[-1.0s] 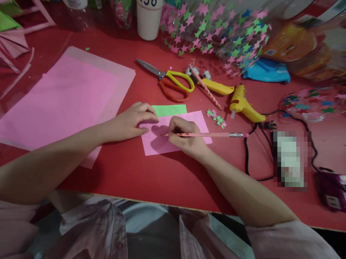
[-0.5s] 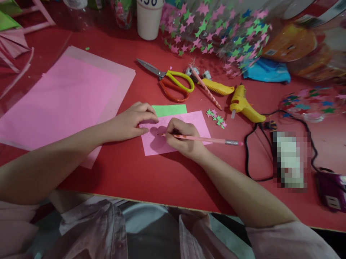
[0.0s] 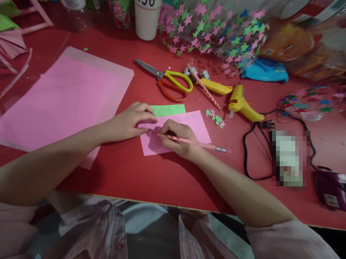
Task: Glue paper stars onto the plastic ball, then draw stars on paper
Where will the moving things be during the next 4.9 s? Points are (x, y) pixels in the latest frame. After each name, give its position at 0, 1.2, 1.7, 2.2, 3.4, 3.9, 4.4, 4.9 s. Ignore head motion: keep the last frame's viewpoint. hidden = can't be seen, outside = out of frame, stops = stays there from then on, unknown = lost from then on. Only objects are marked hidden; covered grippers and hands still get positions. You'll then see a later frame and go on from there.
pink pencil with metal eraser band: (192, 142) (199, 144) (195, 148) (198, 140) (196, 143) (196, 141) (200, 143) (203, 142)
small pink paper sheet: (174, 133) (174, 133) (174, 133) (174, 133) (163, 139) stops

